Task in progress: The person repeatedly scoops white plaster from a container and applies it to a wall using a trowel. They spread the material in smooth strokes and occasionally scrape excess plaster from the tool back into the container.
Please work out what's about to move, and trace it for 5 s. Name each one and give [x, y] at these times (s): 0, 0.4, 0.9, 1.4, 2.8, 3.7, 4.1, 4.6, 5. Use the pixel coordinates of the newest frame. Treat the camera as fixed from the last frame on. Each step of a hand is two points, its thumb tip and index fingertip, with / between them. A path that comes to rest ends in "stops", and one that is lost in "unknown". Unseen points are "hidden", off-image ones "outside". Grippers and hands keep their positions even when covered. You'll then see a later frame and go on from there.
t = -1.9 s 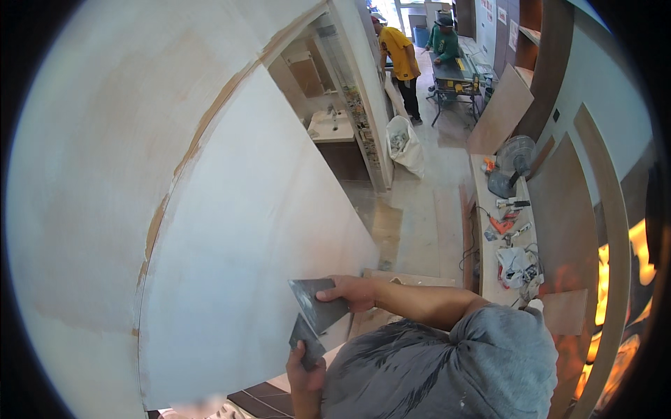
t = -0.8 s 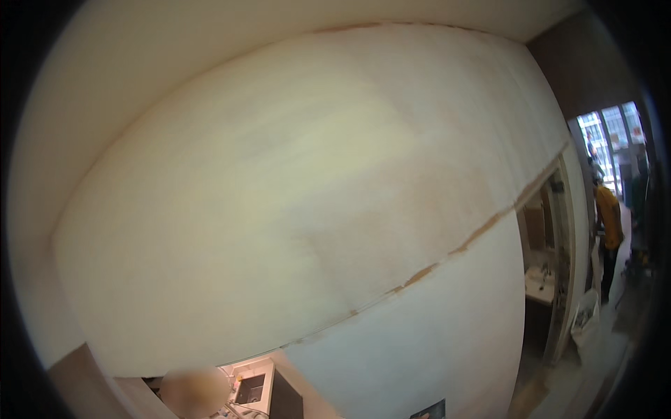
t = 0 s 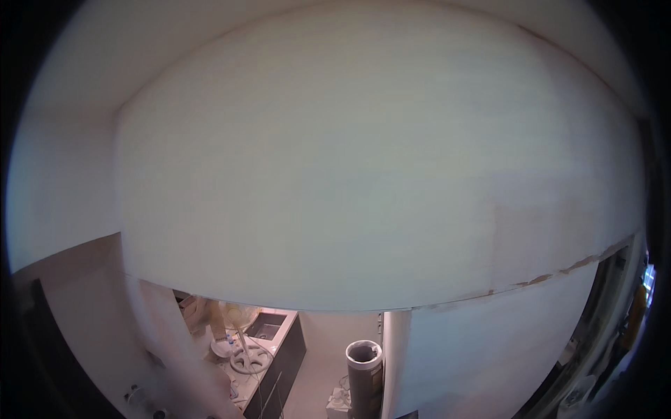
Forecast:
dark metal scraper blade: [408, 416] outside outside outside outside outside outside outside outside
shiny metal scraper blade: hidden hidden hidden outside hidden outside outside outside [453, 417]
right hand: [399, 349]/[399, 333] [400, 407]/[399, 397] outside outside outside outside outside outside [460, 403]/[446, 407]

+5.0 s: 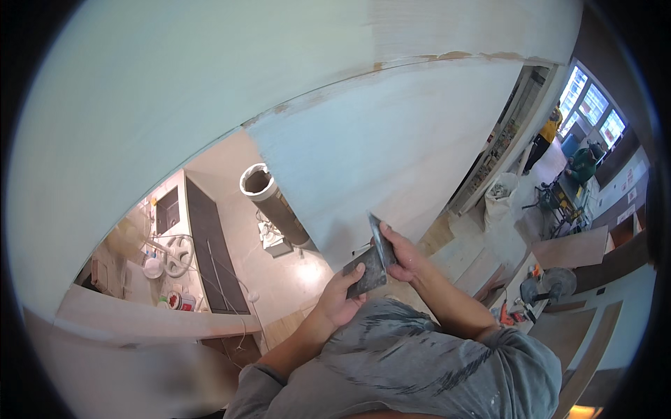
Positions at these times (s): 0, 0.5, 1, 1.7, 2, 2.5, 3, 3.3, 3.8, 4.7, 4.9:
dark metal scraper blade: [365, 272] [371, 251] [400, 244] [410, 238] [403, 236] [396, 245] [382, 258] [379, 274] [393, 275] [389, 275] [394, 272]
shiny metal scraper blade: [382, 243] [414, 223] [428, 215] [431, 230] [442, 271] [444, 310] [440, 324] [421, 332] [414, 296] [407, 292] [416, 295]
wooden stir stick: hidden hidden hidden hidden hidden hidden [420, 278] [420, 278] [420, 275] [419, 268] [423, 264]
left hand: [361, 261]/[367, 263] [363, 248]/[366, 249] [396, 242]/[394, 243] [410, 227]/[413, 232] [400, 233]/[400, 240] [393, 238]/[394, 241] [381, 248]/[381, 252] [379, 269]/[376, 271] [392, 269]/[390, 273] [390, 268]/[389, 272] [395, 267]/[394, 269]
right hand: [383, 224]/[367, 230] [420, 224]/[410, 213] [434, 229]/[433, 208] [442, 222]/[437, 216] [446, 247]/[440, 246] [459, 286]/[452, 284] [450, 314]/[442, 316] [423, 317]/[426, 319] [421, 284]/[427, 282] [417, 275]/[417, 279] [425, 278]/[425, 280]

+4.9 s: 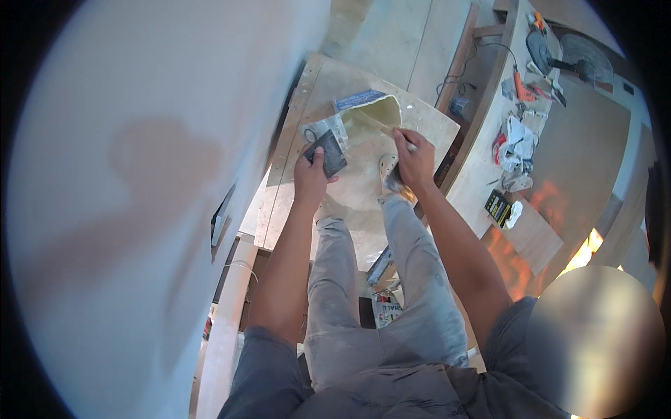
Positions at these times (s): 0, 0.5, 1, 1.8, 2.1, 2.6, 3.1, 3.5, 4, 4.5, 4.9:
dark metal scraper blade: [326, 154] [352, 140] [355, 133] [350, 150] [364, 179] outside hidden hidden hidden hidden hidden
shiny metal scraper blade: [398, 182] [443, 264] [443, 267] [397, 166] [430, 217] [549, 296] hidden hidden hidden hidden hidden
wooden stir stick: [382, 127] [409, 185] [413, 185] [395, 122] [399, 136] [399, 136] hidden hidden hidden hidden hidden
left hand: [320, 146]/[323, 142] [338, 126]/[342, 126] [346, 122]/[350, 122] [327, 138]/[338, 142] [336, 162]/[354, 166] unknown
right hand: [398, 133]/[398, 131] [447, 214]/[442, 201] [446, 211]/[441, 200] [399, 125]/[404, 124] [431, 189]/[419, 195] [567, 297]/[557, 268] unknown

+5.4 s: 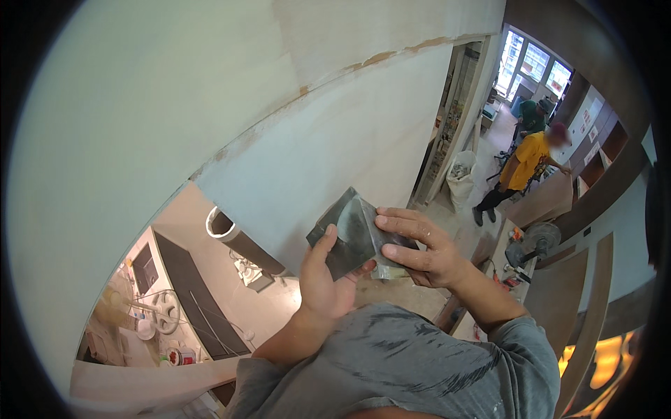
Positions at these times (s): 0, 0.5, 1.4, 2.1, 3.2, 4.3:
dark metal scraper blade: [343, 234] [347, 240] [314, 236] [303, 271] [293, 283] [268, 262]
shiny metal scraper blade: [386, 241] [410, 196] [417, 75] outside outside outside
left hand: [330, 227]/[346, 215] [328, 229]/[345, 216] [300, 228]/[306, 216] [288, 272]/[294, 263] [276, 284]/[283, 272] [250, 260]/[258, 245]
right hand: [394, 255]/[379, 249] [425, 220]/[402, 208] [423, 87]/[417, 87] outside [176, 13]/outside outside

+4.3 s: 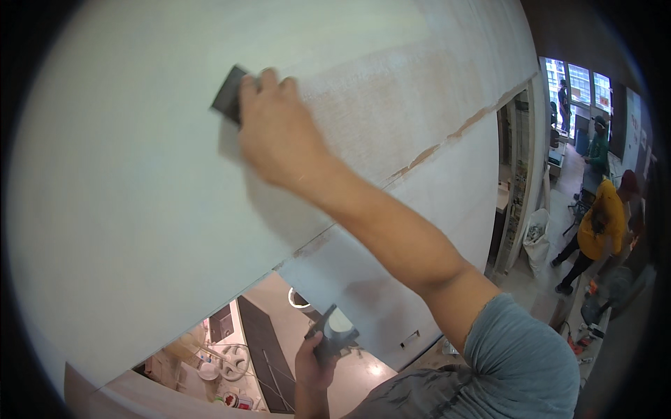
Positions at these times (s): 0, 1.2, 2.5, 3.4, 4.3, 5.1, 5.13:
dark metal scraper blade: [332, 334] [361, 284] [350, 328] [330, 278] [359, 264] [358, 324] [358, 325]
shiny metal scraper blade: [234, 95] [416, 276] [430, 44] [248, 112] [411, 246] [437, 46] [435, 46]
left hand: [317, 332]/[326, 321] [356, 306]/[352, 287] [347, 345]/[344, 332] [331, 291]/[323, 274] [354, 293]/[348, 264] [358, 337]/[352, 317] [356, 338]/[350, 318]
right hand: [256, 121]/[263, 85] [429, 279]/[414, 268] [432, 49]/[431, 41] [269, 142]/[270, 106] [420, 259]/[405, 243] [443, 58]/[436, 48] [441, 58]/[434, 48]

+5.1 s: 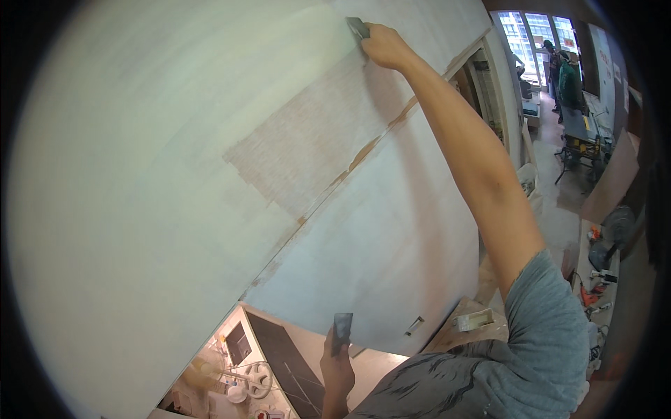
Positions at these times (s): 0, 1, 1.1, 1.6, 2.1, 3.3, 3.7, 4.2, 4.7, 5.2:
dark metal scraper blade: [342, 332] [292, 318] [278, 320] [285, 320] [295, 333] [270, 319] [310, 315] [321, 347] [315, 346] [315, 339]
shiny metal scraper blade: [359, 31] [171, 215] [175, 245] [328, 292] [356, 26] [340, 270] [354, 313] [372, 36] [344, 33] [245, 96]
left hand: [343, 345]/[333, 327] [289, 331]/[288, 315] [273, 333]/[277, 320] [275, 333]/[281, 315] [285, 344]/[290, 331] [281, 337]/[267, 322] [304, 328]/[311, 319] [318, 358]/[314, 343] [315, 358]/[311, 345] [313, 350]/[307, 338]
right hand: [367, 43]/[360, 33] [198, 233]/[184, 197] [211, 256]/[183, 225] [351, 293]/[312, 286] [363, 35]/[359, 20] [343, 272]/[329, 266] [366, 306]/[348, 301] [377, 49]/[373, 41] [352, 45]/[346, 32] [263, 119]/[266, 91]

